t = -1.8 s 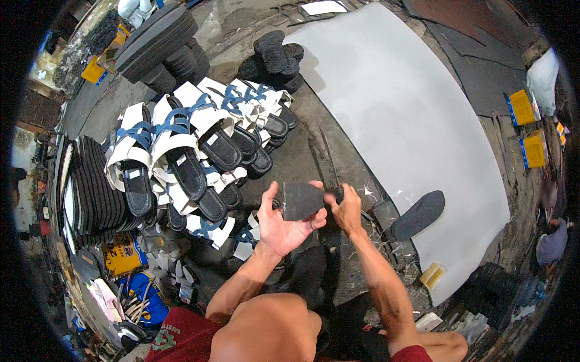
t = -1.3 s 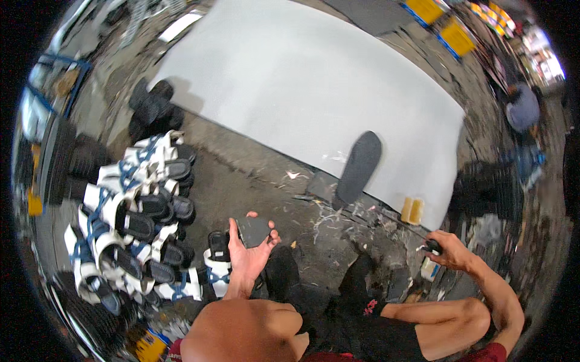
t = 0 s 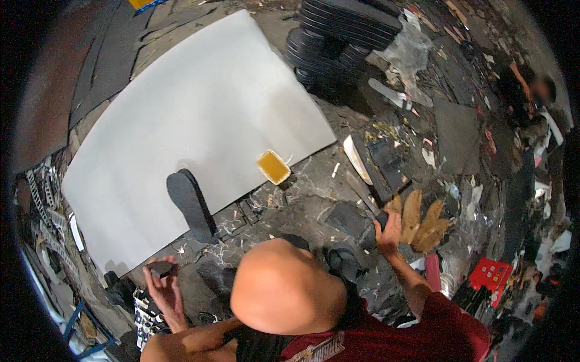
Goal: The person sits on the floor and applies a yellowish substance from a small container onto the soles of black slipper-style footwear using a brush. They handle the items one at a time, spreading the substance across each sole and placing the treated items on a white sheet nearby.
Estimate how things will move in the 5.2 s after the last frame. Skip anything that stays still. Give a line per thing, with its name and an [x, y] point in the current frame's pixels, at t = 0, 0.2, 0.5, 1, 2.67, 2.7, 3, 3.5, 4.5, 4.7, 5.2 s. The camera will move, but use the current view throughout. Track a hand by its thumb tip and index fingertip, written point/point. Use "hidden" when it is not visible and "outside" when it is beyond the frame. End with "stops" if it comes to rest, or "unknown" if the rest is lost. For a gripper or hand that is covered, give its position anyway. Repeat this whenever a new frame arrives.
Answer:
dark flat glue spreader: [160, 268] [187, 256] [248, 218] [286, 156] [199, 194] [201, 194] [180, 177] [203, 193] [220, 242] [197, 191] [189, 185]
black slipper sole: [189, 203] [189, 203] [189, 203] [194, 205] [206, 209] [206, 210] [203, 207] [202, 208] [198, 204] [199, 206] [195, 201]
left hand: [144, 269]/[156, 260] [168, 253]/[186, 249] [222, 217]/[245, 214] [222, 227]/[189, 224] [234, 237]/[212, 227] [235, 236]/[212, 226] [235, 233]/[212, 223] [234, 237]/[212, 224] [214, 243]/[204, 228] [224, 239]/[207, 228] [220, 231]/[204, 227]
right hand: [376, 222]/[387, 209] [359, 216]/[370, 200] [254, 228]/[249, 202] [289, 158]/[292, 148] [196, 192]/[206, 185] [198, 192]/[208, 185] [182, 180]/[182, 174] [212, 191]/[202, 186] [232, 238]/[216, 233] [201, 195]/[196, 186] [200, 187]/[190, 184]

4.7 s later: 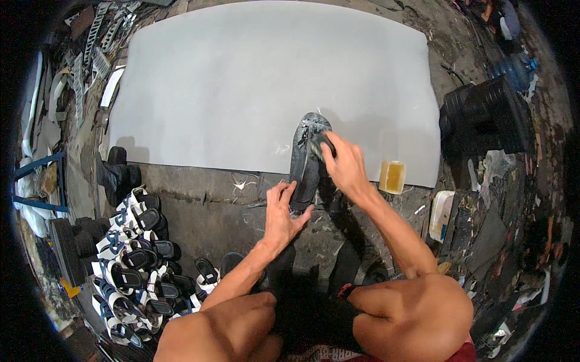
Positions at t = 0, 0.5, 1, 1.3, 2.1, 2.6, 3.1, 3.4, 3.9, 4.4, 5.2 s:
dark flat glue spreader: [320, 144] [312, 132] [361, 150] [356, 141] [302, 156] [309, 147] [324, 133] [296, 167] [316, 135] [320, 192] [333, 161]
black slipper sole: [307, 158] [308, 151] [308, 151] [310, 153] [306, 150] [306, 153] [304, 153] [305, 149] [304, 156] [304, 156] [293, 142]
left hand: [300, 205]/[295, 183] [304, 196]/[294, 181] [312, 192]/[289, 169] [304, 185]/[276, 157] [309, 190]/[281, 162] [281, 193]/[265, 172] [281, 189]/[283, 173] [278, 189]/[281, 176] [264, 183]/[269, 172] [270, 178]/[268, 166] [278, 172]/[256, 143]
right hand: [323, 151]/[322, 140] [322, 142]/[314, 132] [366, 149]/[361, 142] [365, 136]/[360, 129] [316, 152]/[302, 146] [322, 150]/[308, 142] [324, 136]/[322, 123] [312, 155]/[299, 150] [321, 138]/[315, 125] [326, 191]/[323, 179] [338, 161]/[337, 148]

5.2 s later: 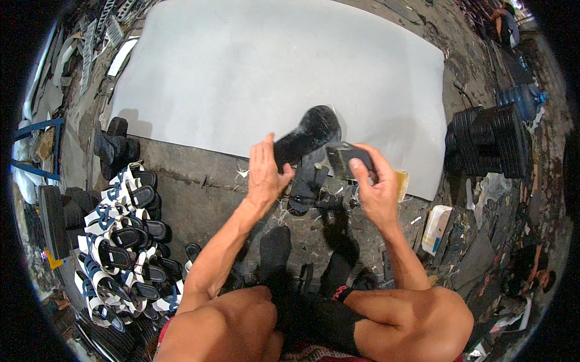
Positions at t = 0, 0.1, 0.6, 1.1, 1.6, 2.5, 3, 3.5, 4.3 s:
dark flat glue spreader: [347, 160] [335, 164] [332, 161] [331, 165] [319, 152] [339, 153] [288, 160] [333, 137] [324, 165]
black slipper sole: [305, 137] [290, 127] [272, 116] [311, 53] [310, 63] stops
black slipper sole: [307, 177] [307, 177] [307, 177] [307, 177] [307, 177] [315, 160] [313, 162] [317, 161] [315, 153]
left hand: [285, 164]/[268, 132] [272, 154]/[256, 124] [264, 147]/[240, 122] [320, 53]/[304, 37] [308, 215]/[286, 188] [312, 209]/[295, 185] [310, 209]/[294, 184] [312, 208]/[297, 181] [301, 201]/[292, 175]
right hand: [353, 160]/[352, 148] [338, 163]/[340, 152] [334, 158]/[338, 148] [336, 163]/[340, 155] [326, 160]/[323, 147] [336, 154]/[345, 149] [304, 149]/[293, 142] [339, 151]/[327, 140] [327, 166]/[328, 154]

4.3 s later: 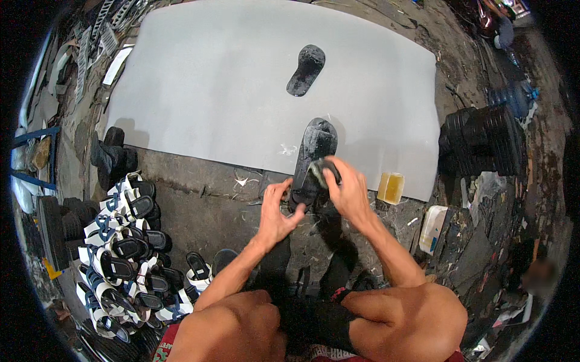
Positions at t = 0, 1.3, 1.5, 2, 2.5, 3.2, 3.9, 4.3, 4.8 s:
dark flat glue spreader: [323, 171] [393, 201] [395, 216] [405, 199] [411, 205] [404, 199] [412, 207] [410, 190] [399, 192]
black slipper sole: [306, 71] [306, 71] [306, 71] [306, 71] [306, 71] [313, 68] [361, 36] stops
black slipper sole: [313, 159] [314, 159] [309, 159] [351, 62] [382, 51] stops
left hand: [300, 207]/[291, 182] [312, 197]/[290, 171] [303, 185]/[288, 174] [359, 45]/[339, 51] [375, 82]/[356, 52] [306, 81]/[289, 83] [359, 40]/[335, 34] [315, 125]/[300, 105] [303, 206]/[284, 179]
right hand: [326, 172]/[326, 160] [394, 210]/[396, 197] [393, 221]/[397, 208] [406, 207]/[412, 197] [409, 207]/[414, 199] [404, 202]/[409, 194] [409, 208]/[414, 199] [410, 192]/[413, 185] [401, 192]/[405, 191]

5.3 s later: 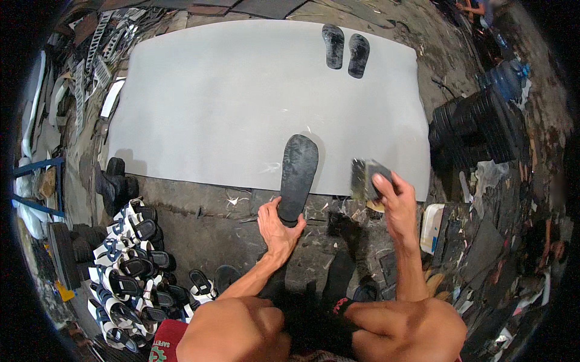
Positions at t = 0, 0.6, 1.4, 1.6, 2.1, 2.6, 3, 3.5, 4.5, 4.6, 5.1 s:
dark flat glue spreader: [370, 179] [315, 143] [312, 166] [298, 143] [309, 140] [308, 178] [299, 145] [319, 191] [342, 194] [328, 191] [314, 183]
black slipper sole: [296, 177] [295, 178] [299, 178] [300, 178] [299, 174] [297, 176] [296, 175] [294, 177] [277, 52] [284, 12] [306, 59]
left hand: [299, 216]/[279, 198] [303, 215]/[281, 198] [302, 216]/[282, 199] [304, 216]/[283, 198] [304, 211]/[284, 192] [292, 223]/[283, 196] [300, 216]/[285, 192] [289, 212]/[269, 192] [265, 60]/[263, 77] [281, 25]/[264, 35] [269, 83]/[259, 90]
right hand: [375, 178]/[368, 176] [313, 141]/[319, 135] [320, 162]/[311, 155] [309, 154]/[297, 146] [317, 151]/[310, 141] [312, 182]/[309, 169] [305, 156]/[296, 148] [321, 194]/[321, 180] [346, 189]/[342, 180] [331, 186]/[327, 179] [312, 181]/[314, 173]

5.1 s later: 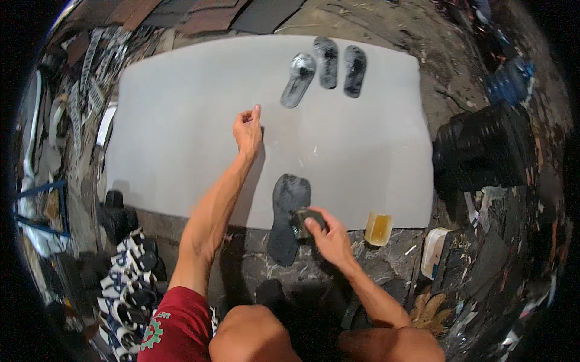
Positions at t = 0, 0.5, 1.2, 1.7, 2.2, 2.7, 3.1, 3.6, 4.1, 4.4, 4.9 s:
dark flat glue spreader: [308, 223] [306, 193] [302, 176] [301, 189] [288, 196] [301, 193] [302, 210] [290, 220] [382, 222] [383, 246] [381, 254]
left hand: [259, 112]/[250, 117] [294, 249]/[271, 227] [300, 253]/[291, 235] [300, 260]/[292, 235] [297, 260]/[291, 234] [293, 256]/[286, 230] [289, 258]/[279, 234] [285, 257]/[273, 237] [296, 252]/[272, 231] [298, 249]/[276, 229] [295, 247]/[274, 227]
right hand: [306, 222]/[308, 210] [304, 189]/[310, 179] [301, 176]/[302, 169] [313, 195]/[299, 186] [300, 201]/[286, 194] [307, 205]/[299, 194] [301, 216]/[296, 201] [299, 231]/[289, 218] [381, 225]/[386, 212] [384, 259]/[382, 241] [383, 260]/[383, 247]

